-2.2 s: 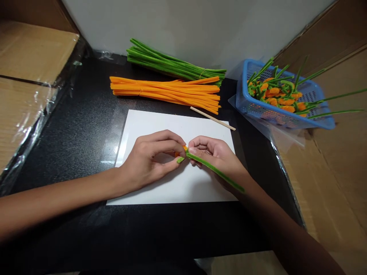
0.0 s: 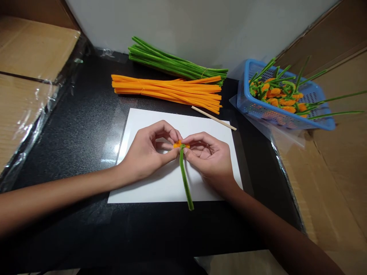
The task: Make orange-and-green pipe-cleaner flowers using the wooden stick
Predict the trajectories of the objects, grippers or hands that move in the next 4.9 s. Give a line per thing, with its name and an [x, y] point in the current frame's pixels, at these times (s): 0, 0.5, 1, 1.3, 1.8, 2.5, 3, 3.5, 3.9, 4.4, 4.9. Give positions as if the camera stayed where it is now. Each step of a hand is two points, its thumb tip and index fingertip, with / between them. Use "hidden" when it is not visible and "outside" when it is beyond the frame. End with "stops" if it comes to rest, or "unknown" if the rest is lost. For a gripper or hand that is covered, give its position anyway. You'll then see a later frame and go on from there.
orange pipe-cleaner flower with green stem: [182, 150] [192, 144] [184, 150] [185, 147] [185, 150] [187, 161] [186, 163] [189, 155] [190, 156] [186, 155] [186, 155]
left hand: [187, 151]/[176, 142] [175, 151]/[186, 150] [179, 150]/[174, 155] [178, 147]/[174, 153] [178, 148]/[180, 148] [178, 158]/[175, 163] [176, 154]/[178, 160] [183, 154]/[182, 154] [183, 153]/[180, 156] [182, 146]/[179, 157] [183, 149]/[182, 149]
right hand: [179, 148]/[182, 143] [190, 142]/[186, 137] [185, 149]/[184, 146] [181, 158]/[185, 145] [183, 157]/[187, 148] [181, 165]/[184, 160] [182, 164]/[184, 163] [188, 159]/[186, 159] [189, 163]/[183, 160] [187, 164]/[179, 163] [185, 160]/[184, 155]

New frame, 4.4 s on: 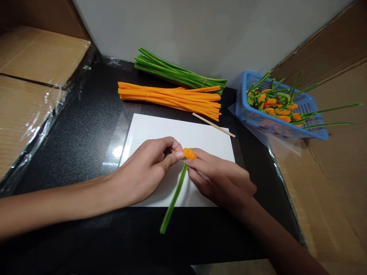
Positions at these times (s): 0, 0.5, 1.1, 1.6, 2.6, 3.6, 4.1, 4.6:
orange pipe-cleaner flower with green stem: [187, 160] [188, 161] [189, 149] [186, 149] [188, 149] [188, 153] [187, 151] [187, 148]
left hand: [184, 152]/[180, 162] [185, 155]/[183, 154] [189, 152]/[183, 146] [186, 144]/[180, 140] [187, 158]/[190, 150] [187, 158]/[189, 155] [195, 154]/[189, 153] [193, 155]/[186, 147]
right hand: [188, 169]/[180, 168] [186, 165]/[185, 160] [192, 149]/[193, 148] [186, 153]/[188, 144] [192, 146]/[187, 150] [188, 162]/[184, 160] [190, 154]/[186, 159] [188, 155]/[183, 155]

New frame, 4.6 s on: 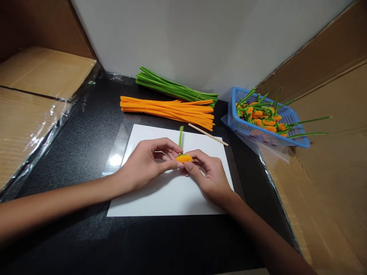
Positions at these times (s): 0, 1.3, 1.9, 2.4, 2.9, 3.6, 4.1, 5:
orange pipe-cleaner flower with green stem: [183, 157] [185, 160] [303, 112] hidden hidden hidden hidden hidden
bundle of orange pipe cleaners: [169, 110] [169, 110] [169, 110] [168, 109] [161, 79] [175, 105] [174, 97] [179, 97]
bundle of green pipe cleaners: [175, 89] [175, 89] [175, 89] [175, 89] [175, 89] [175, 90] [175, 83] [173, 81]
left hand: [188, 164]/[182, 156] [170, 157]/[178, 147] [142, 111]/[143, 104] [126, 109]/[141, 105] [105, 81]/[124, 73] [155, 101]/[163, 78] [162, 96]/[160, 73] [158, 98]/[159, 93]
right hand: [185, 164]/[180, 163] [186, 162]/[188, 154] [327, 99]/[320, 98] [173, 118]/[164, 94] [201, 88]/[191, 83] [187, 118]/[193, 87] [187, 102]/[191, 85] [192, 103]/[191, 106]

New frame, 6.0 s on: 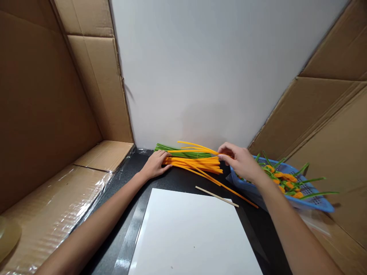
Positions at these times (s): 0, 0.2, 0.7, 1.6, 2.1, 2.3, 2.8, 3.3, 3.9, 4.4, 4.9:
single orange pipe cleaner: hidden hidden hidden [187, 190] [188, 208] [187, 208] [192, 209] [182, 195] [146, 135] [201, 145] [198, 145]
single orange pipe cleaner: hidden hidden hidden [189, 191] [191, 209] [190, 209] [195, 210] [193, 202] [319, 182] [242, 208] [232, 212]
single orange pipe cleaner: hidden hidden hidden [186, 192] [188, 213] [187, 214] [191, 219] [196, 224] stops
single orange pipe cleaner: hidden hidden hidden [193, 193] [197, 216] [197, 218] [200, 220] [204, 224] stops
left hand: [172, 164]/[171, 158] [172, 165]/[170, 152] [173, 165]/[168, 145] [181, 190]/[171, 190] [167, 210]/[165, 209] [161, 204]/[159, 204] [163, 200]/[163, 198] [177, 194]/[174, 191] [129, 63]/[130, 67] [212, 145]/[201, 147] [206, 146]/[202, 144]
right hand: [219, 155]/[218, 156] [203, 171]/[203, 166] unknown

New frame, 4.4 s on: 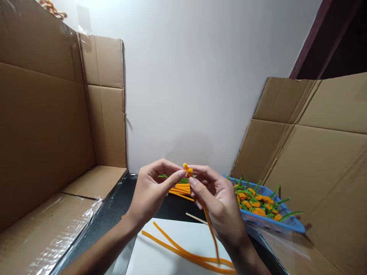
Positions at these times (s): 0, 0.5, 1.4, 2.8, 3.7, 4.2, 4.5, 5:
single orange pipe cleaner: [182, 173] [183, 175] [140, 236] [120, 230] [93, 241] hidden hidden [114, 261]
single orange pipe cleaner: [208, 218] [206, 227] hidden hidden hidden hidden hidden hidden
left hand: [189, 173]/[183, 174] [187, 173]/[185, 171] [191, 180]/[193, 184] [184, 188]/[193, 189] [183, 191]/[187, 193] [177, 194]/[188, 199] [181, 206]/[195, 207] [186, 192]/[183, 196]
right hand: [187, 176]/[183, 166] [188, 170]/[184, 178] [198, 185]/[196, 185] [193, 197]/[194, 196] [192, 195]/[190, 189] [189, 194]/[188, 201] [194, 216]/[199, 214] [193, 196]/[189, 196]

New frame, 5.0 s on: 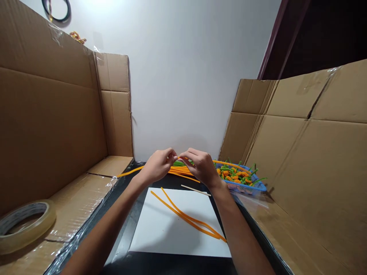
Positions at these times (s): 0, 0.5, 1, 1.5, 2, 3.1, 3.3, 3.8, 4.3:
single orange pipe cleaner: [142, 167] [143, 186] [142, 158] [171, 183] [170, 186] stops
single orange pipe cleaner: [221, 163] [219, 176] [217, 190] [239, 240] [239, 230] stops
single orange pipe cleaner: [185, 219] [185, 219] [185, 219] [183, 218] [164, 199] [146, 192] [146, 194] stops
single orange pipe cleaner: [191, 218] [191, 218] [191, 218] [191, 218] [196, 215] [206, 209] [208, 220] [204, 223] [205, 226]
left hand: [177, 157]/[176, 161] [181, 157]/[176, 168] [176, 160]/[174, 166] [163, 199]/[164, 194] [139, 185]/[142, 186] [169, 195]/[169, 197] [170, 189]/[169, 190] [170, 190]/[170, 187] [172, 192]/[173, 190]
right hand: [181, 158]/[180, 161] [183, 157]/[179, 160] [180, 158]/[180, 163] [195, 189]/[195, 192] [181, 202]/[178, 203] [176, 192]/[174, 195] [181, 188]/[176, 183] [172, 191]/[171, 193] [173, 190]/[172, 196]

